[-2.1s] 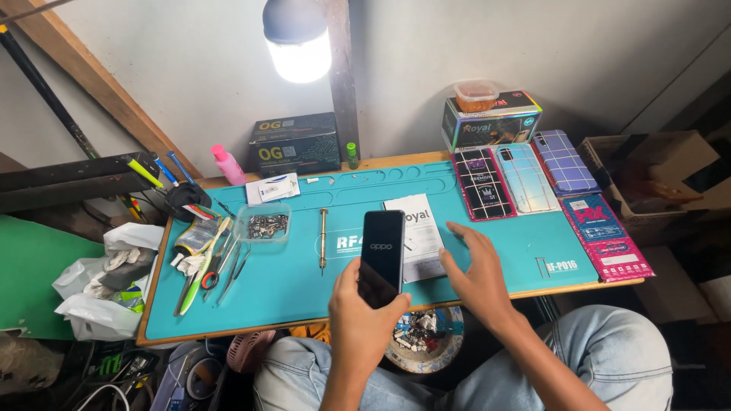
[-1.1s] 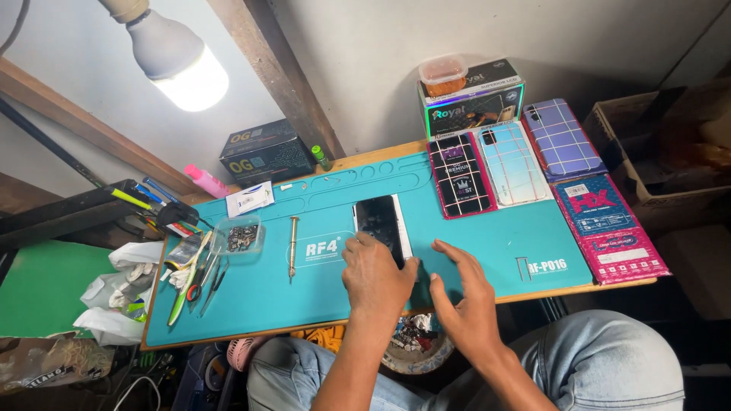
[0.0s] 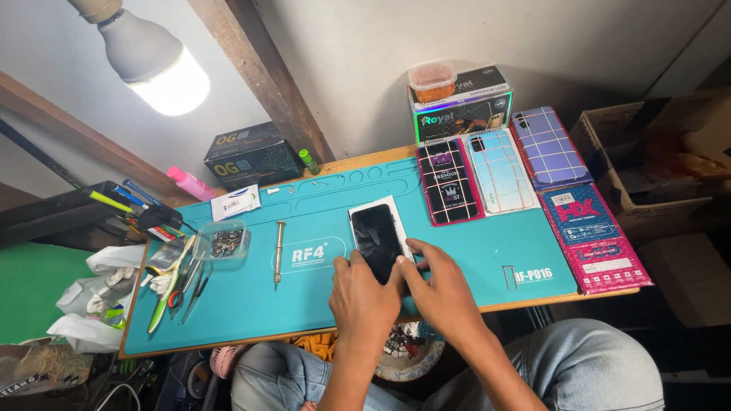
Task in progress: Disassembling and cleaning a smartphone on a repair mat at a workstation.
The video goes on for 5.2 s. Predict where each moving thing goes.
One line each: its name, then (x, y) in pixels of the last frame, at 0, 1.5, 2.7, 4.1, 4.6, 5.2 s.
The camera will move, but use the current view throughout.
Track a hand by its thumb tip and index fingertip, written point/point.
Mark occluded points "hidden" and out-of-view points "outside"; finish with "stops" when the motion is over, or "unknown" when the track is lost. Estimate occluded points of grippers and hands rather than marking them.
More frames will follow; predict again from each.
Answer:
dark blue Oppo smartphone: (377, 241) (399, 181) (368, 199) (331, 266) (322, 276) (313, 276)
white Royal screen protector packet: (388, 228) (385, 178) (361, 198) stops
small SIM card tray: (509, 277) (509, 277) (413, 268) (326, 241) (320, 244) (321, 249)
left hand: (400, 264)/(367, 266) (390, 202)/(383, 202) (381, 274)/(394, 272) (279, 257)/(280, 254) (274, 262)/(275, 260) (276, 266)/(275, 262)
right hand: (402, 264)/(410, 244) (514, 273)/(529, 253) (400, 286)/(397, 257) (345, 284)/(372, 215) (336, 299)/(367, 222) (333, 301)/(356, 217)

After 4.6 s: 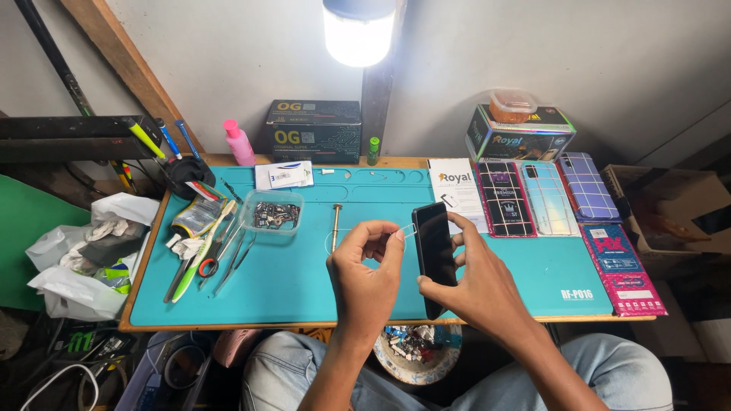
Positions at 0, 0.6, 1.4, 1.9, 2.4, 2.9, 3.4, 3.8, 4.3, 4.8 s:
dark blue Oppo smartphone: (434, 259) (435, 257) (411, 286) (421, 293) (426, 297) (429, 289) (436, 275) (438, 281) (450, 246) (447, 264)
left hand: (397, 237)/(398, 235) (399, 241)/(401, 237) (405, 255)/(411, 219) (415, 260)/(418, 226) (391, 239)/(403, 230) (399, 255)/(404, 235) (439, 286)/(429, 233) (409, 233)/(419, 224) (463, 302)/(459, 264) (435, 289)/(441, 274)
right hand: (423, 287)/(452, 217) (422, 288)/(455, 209) (413, 312)/(413, 229) (434, 304)/(412, 258) (457, 277)/(431, 299) (443, 291)/(415, 288) (429, 296)/(418, 242) (460, 246)/(406, 280) (479, 227)/(436, 233) (467, 252)/(444, 255)

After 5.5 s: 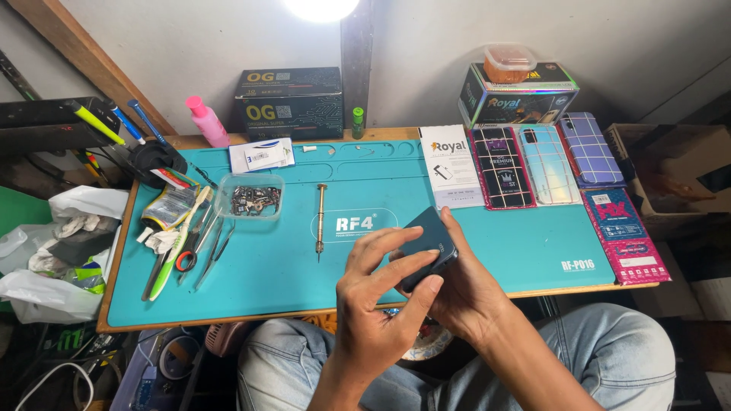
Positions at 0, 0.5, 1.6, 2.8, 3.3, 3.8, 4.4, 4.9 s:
dark blue Oppo smartphone: (424, 248) (420, 245) (477, 199) (445, 267) (462, 168) (452, 166) (455, 167) (440, 165)
gold precision screwdriver: (321, 220) (321, 220) (321, 220) (321, 220) (321, 220) (321, 220) (321, 220) (301, 227)
left hand: (434, 285)/(435, 259) (432, 270)/(400, 212) (398, 270)/(387, 241) (393, 220)/(401, 230) (389, 226)/(388, 230) (384, 234)/(384, 236) (381, 233)/(381, 236) (298, 248)/(295, 244)
right hand: (447, 211)/(416, 231) (447, 225)/(417, 239) (507, 184)/(453, 178) (466, 242)/(417, 242) (432, 174)/(469, 158) (429, 169)/(466, 152) (434, 169)/(472, 133) (483, 223)/(485, 221)

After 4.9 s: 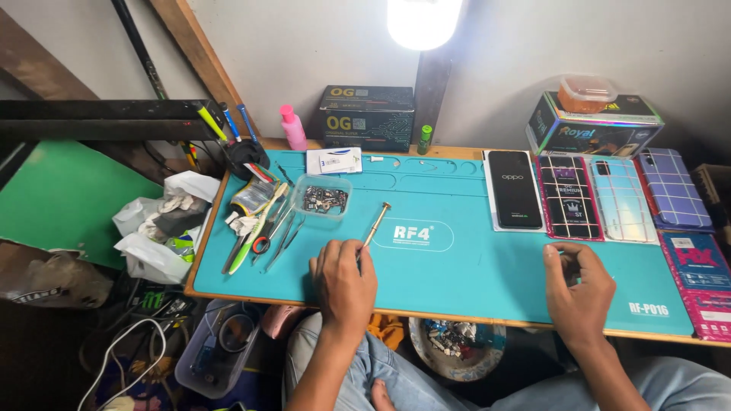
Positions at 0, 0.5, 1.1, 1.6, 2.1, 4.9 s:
gold precision screwdriver: (372, 229) (339, 252) (410, 263) stops
pink and blue HX package: (702, 285) (702, 285) outside (723, 314) (674, 324) outside
left hand: (364, 250)/(362, 246) (315, 273)/(314, 272) (419, 300)/(417, 283) (666, 339)/(640, 282) (634, 355)/(654, 309) unknown
right hand: (549, 252)/(552, 251) (535, 251)/(535, 250) (705, 297)/outside (708, 317)/outside (604, 341)/(686, 285) outside

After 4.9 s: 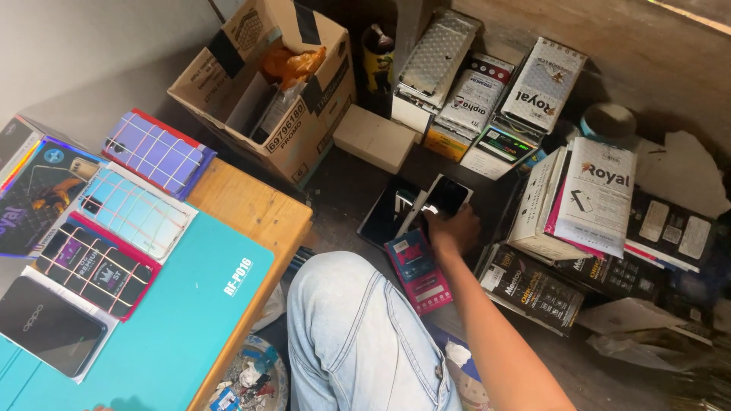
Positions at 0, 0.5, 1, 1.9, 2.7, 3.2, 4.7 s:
pink and blue HX package: (418, 272) (418, 272) (418, 272) (414, 261) (346, 200) (236, 237) outside
black Infinix phone without back cover: (447, 199) (439, 213) (446, 201) (317, 267) (187, 348) outside outside
right hand: (426, 212)/(461, 207) (428, 219)/(459, 209) (456, 210)/(476, 194) (424, 286)/(438, 248) (361, 201)/(365, 163) (244, 224)/(247, 185) outside

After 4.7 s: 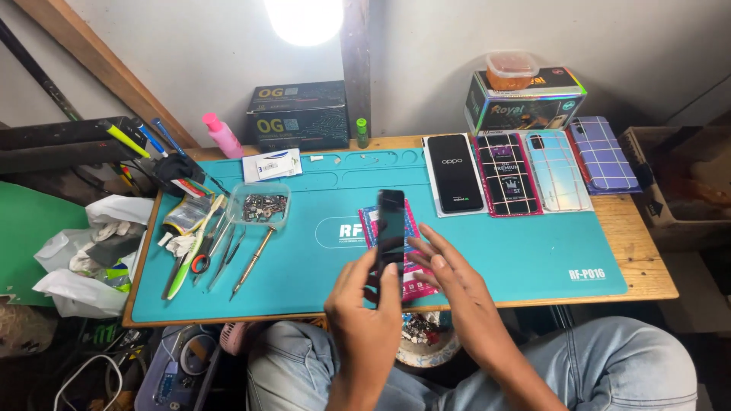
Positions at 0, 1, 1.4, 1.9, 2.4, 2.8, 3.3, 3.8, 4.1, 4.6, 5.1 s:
black Infinix phone without back cover: (391, 245) (411, 248) (402, 250) (406, 256) (404, 257) (404, 262) (408, 270) stops
left hand: (391, 273)/(385, 251) (391, 239)/(394, 230) (378, 226)/(383, 235) (384, 239)/(385, 253) (382, 233)/(385, 233) (386, 244)/(387, 238) (369, 242)/(378, 248) (391, 252)/(385, 237) stops
right hand: (437, 259)/(421, 231) (417, 243)/(412, 217) (401, 236)/(402, 220) (403, 225)/(399, 234) (404, 230)/(401, 233) (401, 242)/(401, 232) (407, 249)/(407, 237) (413, 245)/(412, 240) (406, 245)/(406, 236) (414, 243)/(412, 232) (405, 246)/(404, 238)

